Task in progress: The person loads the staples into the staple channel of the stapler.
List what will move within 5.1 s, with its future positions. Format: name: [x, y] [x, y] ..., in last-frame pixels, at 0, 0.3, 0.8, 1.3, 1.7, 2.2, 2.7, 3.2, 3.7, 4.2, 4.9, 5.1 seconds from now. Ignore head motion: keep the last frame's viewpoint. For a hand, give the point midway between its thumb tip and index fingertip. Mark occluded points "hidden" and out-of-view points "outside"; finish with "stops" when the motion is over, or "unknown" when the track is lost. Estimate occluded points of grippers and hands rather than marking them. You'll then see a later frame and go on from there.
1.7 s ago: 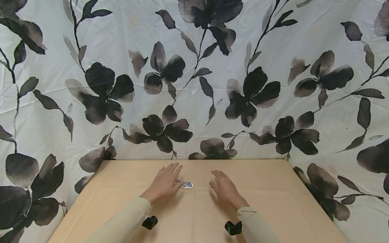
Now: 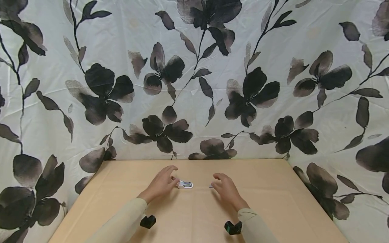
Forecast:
right hand: [211, 182] [211, 182] [212, 182] [212, 183] [212, 184] [211, 185] [212, 186] [211, 188] stops

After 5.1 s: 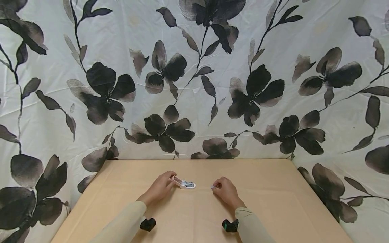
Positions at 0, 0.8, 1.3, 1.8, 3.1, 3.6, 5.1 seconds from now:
silver strip of staples: [213, 187] [212, 187] [209, 186] [207, 185] [204, 185] [203, 184] [198, 184]
right hand: [212, 190] [211, 189] [207, 188] [205, 188] [203, 187] [202, 186] [198, 186]

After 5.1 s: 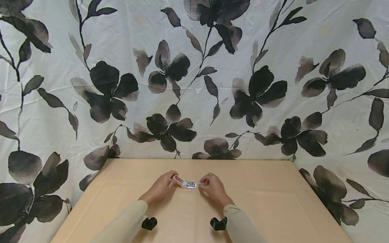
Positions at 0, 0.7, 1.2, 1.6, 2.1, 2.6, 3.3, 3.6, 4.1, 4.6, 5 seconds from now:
silver strip of staples: [199, 184] [197, 183] [195, 183] [193, 183] [192, 183] [191, 183] stops
right hand: [199, 186] [197, 186] [196, 186] [194, 185] [193, 185] [192, 185] [190, 185] stops

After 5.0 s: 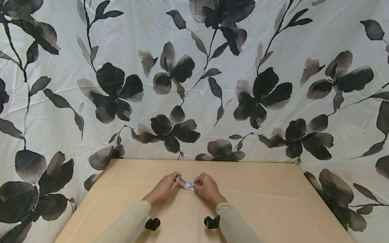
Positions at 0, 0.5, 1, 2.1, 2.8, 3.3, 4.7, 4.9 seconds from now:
small pink and white stapler: [187, 185] [186, 185] [186, 185] [187, 185] [188, 185] [188, 185] [193, 185] [196, 185]
left hand: [179, 180] [179, 181] [179, 181] [178, 180] [179, 180] [180, 180] [191, 182] [197, 182]

